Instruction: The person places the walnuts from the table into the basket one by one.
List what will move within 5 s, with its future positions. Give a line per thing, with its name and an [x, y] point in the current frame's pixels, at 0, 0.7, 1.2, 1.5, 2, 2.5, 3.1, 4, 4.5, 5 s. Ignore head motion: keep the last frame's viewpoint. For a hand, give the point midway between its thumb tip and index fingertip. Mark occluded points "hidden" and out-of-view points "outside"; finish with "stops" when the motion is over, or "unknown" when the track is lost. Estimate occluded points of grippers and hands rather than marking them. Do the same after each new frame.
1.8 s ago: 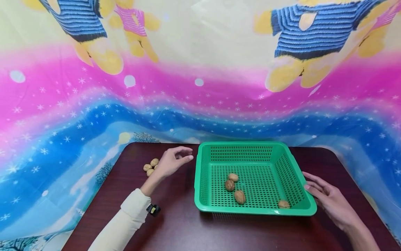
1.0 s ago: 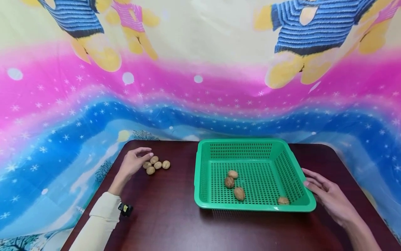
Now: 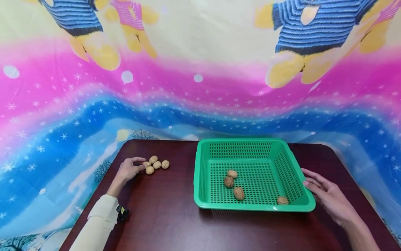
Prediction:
light brown walnut: [146, 165] [143, 161] [159, 152] [177, 147] [207, 149] [229, 158] [240, 170] [238, 183] stops
left hand: [147, 163] [144, 160] [160, 151] [178, 146] [209, 149] [232, 158] [243, 171] [243, 175] [241, 168] [212, 153]

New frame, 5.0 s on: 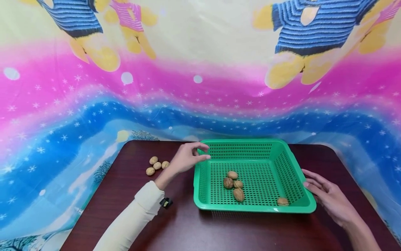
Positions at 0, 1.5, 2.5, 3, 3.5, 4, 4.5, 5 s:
light brown walnut: [150, 171] [150, 171] [152, 167] [176, 155] [211, 150] [239, 163] [246, 173] [247, 182]
left hand: [212, 153] [153, 169] [154, 166] [180, 155] [213, 150] [241, 164] [251, 175] [252, 184]

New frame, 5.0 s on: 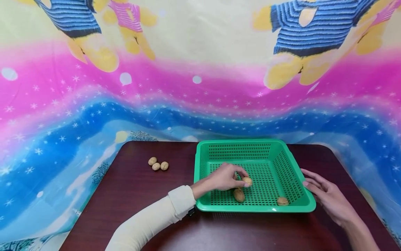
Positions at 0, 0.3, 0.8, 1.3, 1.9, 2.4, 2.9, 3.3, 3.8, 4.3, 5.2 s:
light brown walnut: [247, 182] [271, 201] stops
light brown walnut: [152, 161] [152, 161] [152, 161] [152, 161] [153, 161] [153, 161] [152, 160] [152, 160] [162, 151] [187, 143] [221, 149]
left hand: [252, 184] [251, 182] [241, 171] [201, 151] [168, 149] [157, 154] [155, 157] [153, 158] [165, 148] [190, 141] [225, 148]

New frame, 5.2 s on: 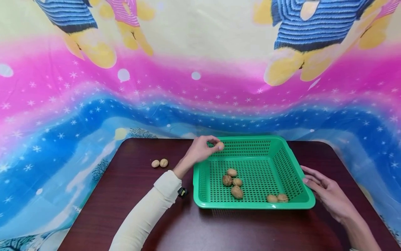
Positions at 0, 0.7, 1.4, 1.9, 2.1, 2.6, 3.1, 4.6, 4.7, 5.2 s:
light brown walnut: [220, 146] [230, 154] [226, 165] stops
light brown walnut: [155, 164] [155, 164] [155, 164] [155, 164] [155, 164] [155, 164] [155, 164] [155, 159] [157, 156] [177, 148]
left hand: [224, 145] [235, 153] [234, 156] [225, 144] [211, 140] [177, 142] [164, 149] [157, 157] [159, 155] [181, 147]

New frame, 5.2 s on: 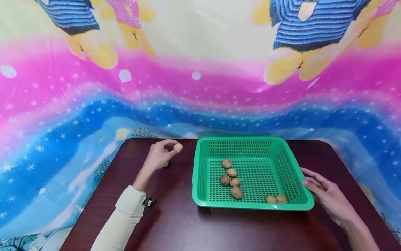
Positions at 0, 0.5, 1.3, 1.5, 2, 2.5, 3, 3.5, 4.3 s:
light brown walnut: [178, 147] [207, 146] [225, 158] [226, 159] [212, 174] stops
left hand: [182, 147] [210, 146] [229, 158] [229, 159] [229, 157] [204, 147] [176, 151] [168, 159] [170, 158]

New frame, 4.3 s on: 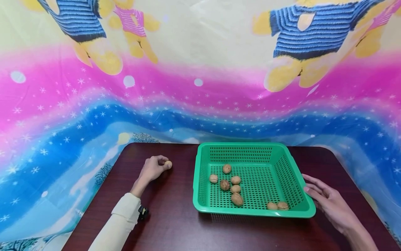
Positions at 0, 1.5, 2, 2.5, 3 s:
light brown walnut: [168, 165] [221, 154] [232, 159] [233, 164] [233, 173]
left hand: [171, 162] [226, 153] [236, 159] [238, 164] [237, 167]

